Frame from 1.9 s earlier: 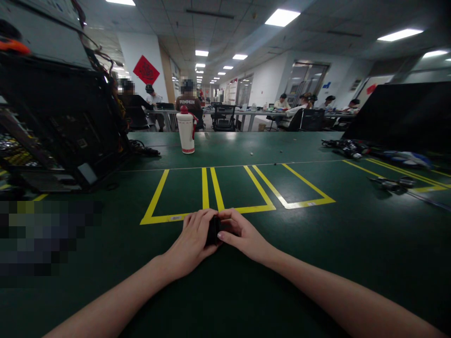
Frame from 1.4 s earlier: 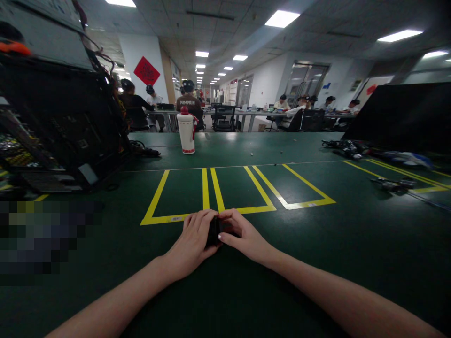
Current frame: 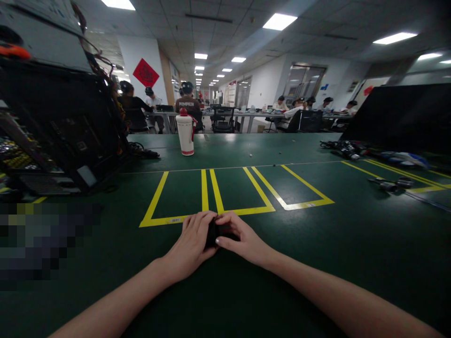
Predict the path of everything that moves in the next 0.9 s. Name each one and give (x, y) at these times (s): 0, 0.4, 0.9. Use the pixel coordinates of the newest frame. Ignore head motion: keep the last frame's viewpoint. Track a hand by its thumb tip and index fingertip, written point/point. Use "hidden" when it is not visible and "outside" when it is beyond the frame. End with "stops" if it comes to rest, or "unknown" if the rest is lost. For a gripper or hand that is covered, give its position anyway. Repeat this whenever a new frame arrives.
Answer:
left hand: (213, 245)/(219, 217) (215, 244)/(220, 217) (215, 237)/(211, 213)
right hand: (220, 242)/(217, 224) (221, 241)/(218, 224) (227, 224)/(223, 213)

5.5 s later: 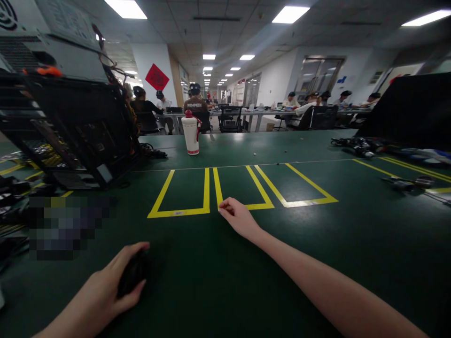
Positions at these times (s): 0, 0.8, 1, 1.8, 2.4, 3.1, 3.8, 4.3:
black computer mouse: hidden (202, 208) (203, 213) (204, 218) stops
right hand: (221, 210)/(218, 208) (208, 206)/(207, 201) (208, 210)/(207, 205) (210, 214)/(209, 209) (210, 217)/(210, 210) (210, 219)/(209, 210) stops

